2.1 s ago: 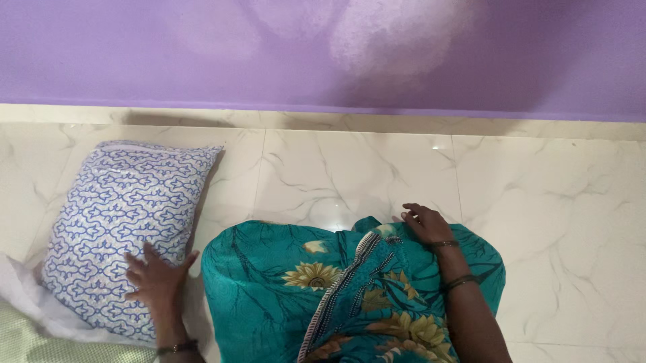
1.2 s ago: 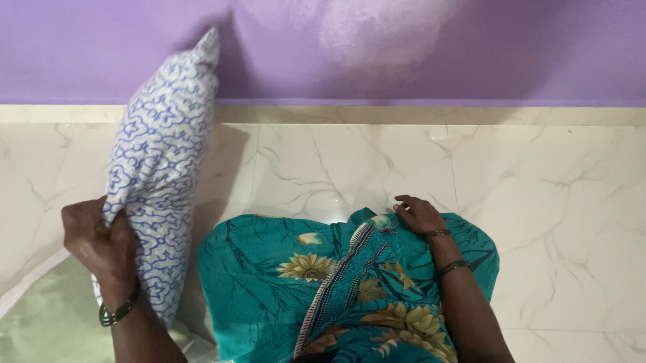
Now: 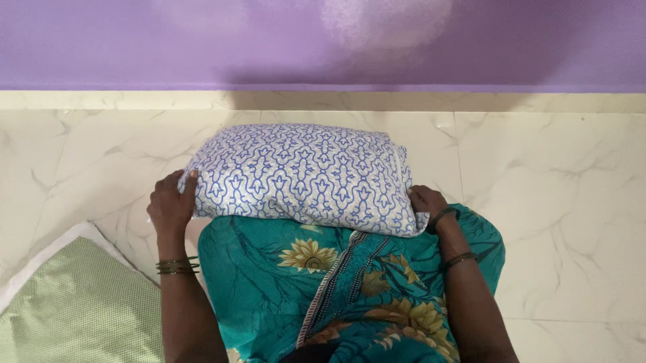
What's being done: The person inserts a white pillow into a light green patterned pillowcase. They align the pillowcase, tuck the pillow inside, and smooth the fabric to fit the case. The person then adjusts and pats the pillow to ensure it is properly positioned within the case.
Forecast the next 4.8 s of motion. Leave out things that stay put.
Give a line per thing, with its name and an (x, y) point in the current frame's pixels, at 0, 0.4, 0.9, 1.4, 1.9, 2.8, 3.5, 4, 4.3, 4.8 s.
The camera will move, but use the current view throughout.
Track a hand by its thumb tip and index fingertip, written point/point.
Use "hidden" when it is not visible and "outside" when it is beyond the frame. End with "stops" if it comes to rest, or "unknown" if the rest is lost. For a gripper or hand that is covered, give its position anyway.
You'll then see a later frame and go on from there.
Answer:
blue and white patterned pillow: (301, 176) (301, 174) (299, 171) (298, 161) (294, 159) (279, 162) (136, 244) (80, 255) stops
white pillow: (66, 242) (66, 242) (66, 242) (66, 242) (66, 242) (66, 242) (8, 354) outside outside (217, 174)
light green checked pillowcase: (83, 308) (83, 308) (83, 308) (83, 308) (83, 308) (83, 308) outside (85, 337) (116, 285) (196, 154)
left hand: (194, 175)/(181, 173) (189, 199)/(193, 213) (193, 203)/(201, 221) (199, 208)/(208, 223) (222, 220)/(227, 234) (176, 233)/(183, 246) outside outside outside (208, 268)/(186, 244)
right hand: (410, 192)/(411, 193) (408, 203)/(405, 198) (398, 237)/(398, 191) (390, 209)/(399, 185) (399, 194)/(406, 206) (384, 180)/(390, 173) (330, 176)/(330, 169) (299, 178)/(296, 172) (292, 177)/(289, 171) (321, 109)/(305, 118)

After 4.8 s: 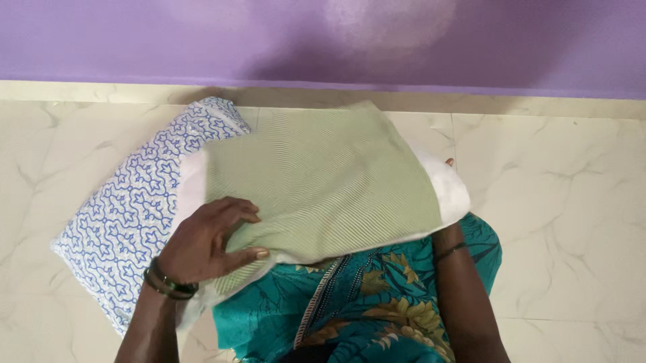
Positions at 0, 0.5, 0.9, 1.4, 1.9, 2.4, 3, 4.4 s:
blue and white patterned pillow: (136, 207) (152, 209) (169, 202) (186, 196) stops
white pillow: (318, 202) (352, 221) (377, 222) (395, 239) (428, 249) (424, 244) (421, 243) (426, 231)
light green checked pillowcase: (318, 190) (355, 212) (381, 213) (403, 235) (431, 248) (425, 247) (434, 252) (441, 251)
left hand: (248, 249)/(245, 215) (228, 161)/(210, 147) (182, 169)/(161, 160) (309, 146)/(311, 140) (367, 188)/(365, 175) (375, 183)/(367, 167) (377, 202)/(374, 178) (357, 238)/(392, 229)
right hand: (438, 161)/(415, 155) (452, 213)/(460, 198) (477, 252)/(492, 241) (492, 283)/(500, 279) (567, 323)/(547, 313) (503, 290)/(509, 292) (523, 305)/(530, 300) (398, 286)/(438, 252)

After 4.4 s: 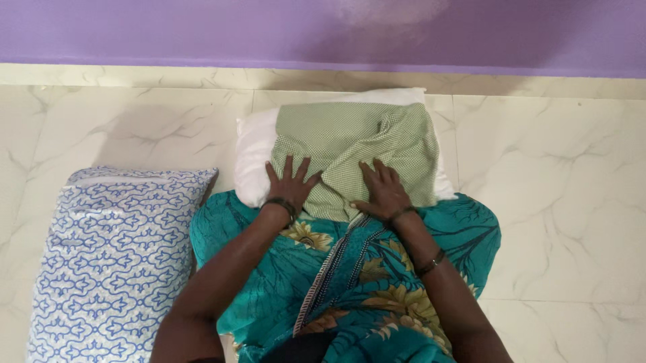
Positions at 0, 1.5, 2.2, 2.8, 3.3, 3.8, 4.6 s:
white pillow: (341, 153) (325, 146) stops
light green checked pillowcase: (353, 156) (347, 142) (350, 142) (331, 144) stops
left hand: (299, 198)/(320, 172) (300, 176)/(276, 171) (276, 143)/(276, 142) (256, 145)/(239, 150) (283, 156)/(259, 137) (279, 140)/(272, 128) (321, 178)/(314, 172)
right hand: (352, 210)/(363, 163) (402, 182)/(424, 162) (406, 190)/(422, 182) (388, 166)/(408, 155) (400, 165)/(412, 150) (386, 163)/(400, 150) (387, 161)/(410, 144)

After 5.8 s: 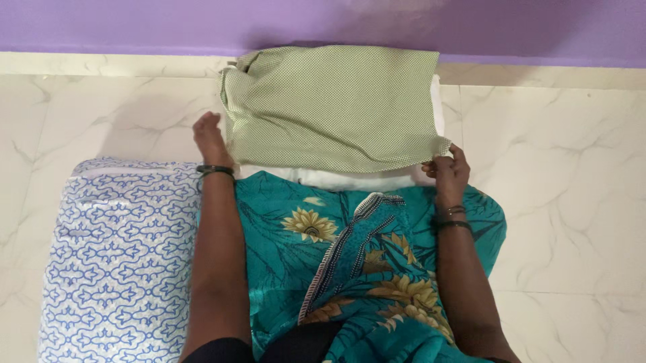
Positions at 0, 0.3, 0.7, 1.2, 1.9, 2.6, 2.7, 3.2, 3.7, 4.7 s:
white pillow: (339, 133) (339, 133) (339, 133) (339, 133) (344, 129) (346, 128) (347, 129) (434, 127) (532, 171) (515, 178)
light green checked pillowcase: (333, 109) (318, 110) (333, 124) (415, 119) (296, 115) (290, 132) (291, 131) (347, 134) (382, 139) (293, 133)
left hand: (211, 111)/(209, 108) (367, 181)/(376, 143) (436, 158)/(455, 143) (496, 291)/(531, 202) (30, 24)/outside (332, 151)/(314, 122) (340, 157)/(322, 123) (311, 154)/(289, 136) (294, 157)/(276, 136) (323, 145)/(320, 129)
right hand: (437, 158)/(443, 146) (382, 174)/(375, 161) (363, 173)/(368, 150) (340, 182)/(332, 153) (519, 89)/(514, 85) (413, 141)/(443, 132) (410, 139)/(436, 132) (509, 132)/(542, 124) (582, 217)/(616, 222) (474, 165)/(483, 149)

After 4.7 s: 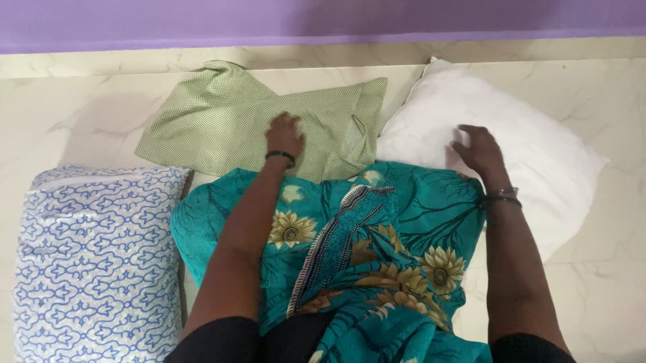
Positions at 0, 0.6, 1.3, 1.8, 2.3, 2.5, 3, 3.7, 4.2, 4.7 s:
white pillow: (495, 156) (495, 156) (504, 158) (479, 123) (443, 126) (442, 127) (442, 127) (436, 122) (431, 122) (424, 128)
left hand: (299, 136)/(294, 119) (339, 178)/(339, 173) (340, 179)/(342, 161) (344, 173)/(346, 161) (342, 170)/(338, 152) (339, 161)/(335, 155) (329, 132)/(321, 133) (343, 133)/(341, 123) (320, 145)/(313, 144) (344, 144)/(337, 147)
right hand: (453, 146)/(461, 128) (383, 152)/(390, 130) (456, 123)/(456, 112) (493, 138)/(487, 136) (461, 159)/(443, 152) (461, 157)/(443, 149) (446, 163)/(423, 152) (403, 136)/(399, 112) (381, 139)/(384, 116) (356, 136)/(368, 118)

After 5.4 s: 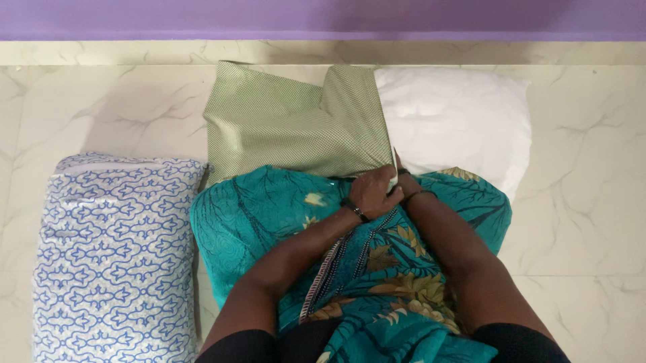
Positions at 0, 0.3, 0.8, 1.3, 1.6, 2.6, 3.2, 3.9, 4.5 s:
white pillow: (434, 126) (437, 122) (435, 117) (489, 179) (472, 202) (457, 197) (453, 212) (464, 209) (456, 199)
light green checked pillowcase: (298, 121) (296, 119) (295, 114) (312, 108) (301, 120) (308, 128) (289, 109) (342, 128) (334, 131)
left hand: (398, 183)/(389, 173) (375, 173)/(366, 163) (370, 169)/(363, 156) (359, 131)/(352, 133) (368, 145)/(361, 153) (396, 191)/(382, 193) (363, 97)/(363, 67) (456, 196)/(458, 187) (345, 187)/(338, 181)
right hand: (360, 167)/(361, 150) (376, 174)/(371, 145) (406, 142)/(405, 121) (460, 129)/(438, 86) (386, 165)/(376, 136) (431, 126)/(459, 118) (386, 181)/(397, 149) (387, 184)/(386, 173) (365, 197)/(375, 167)

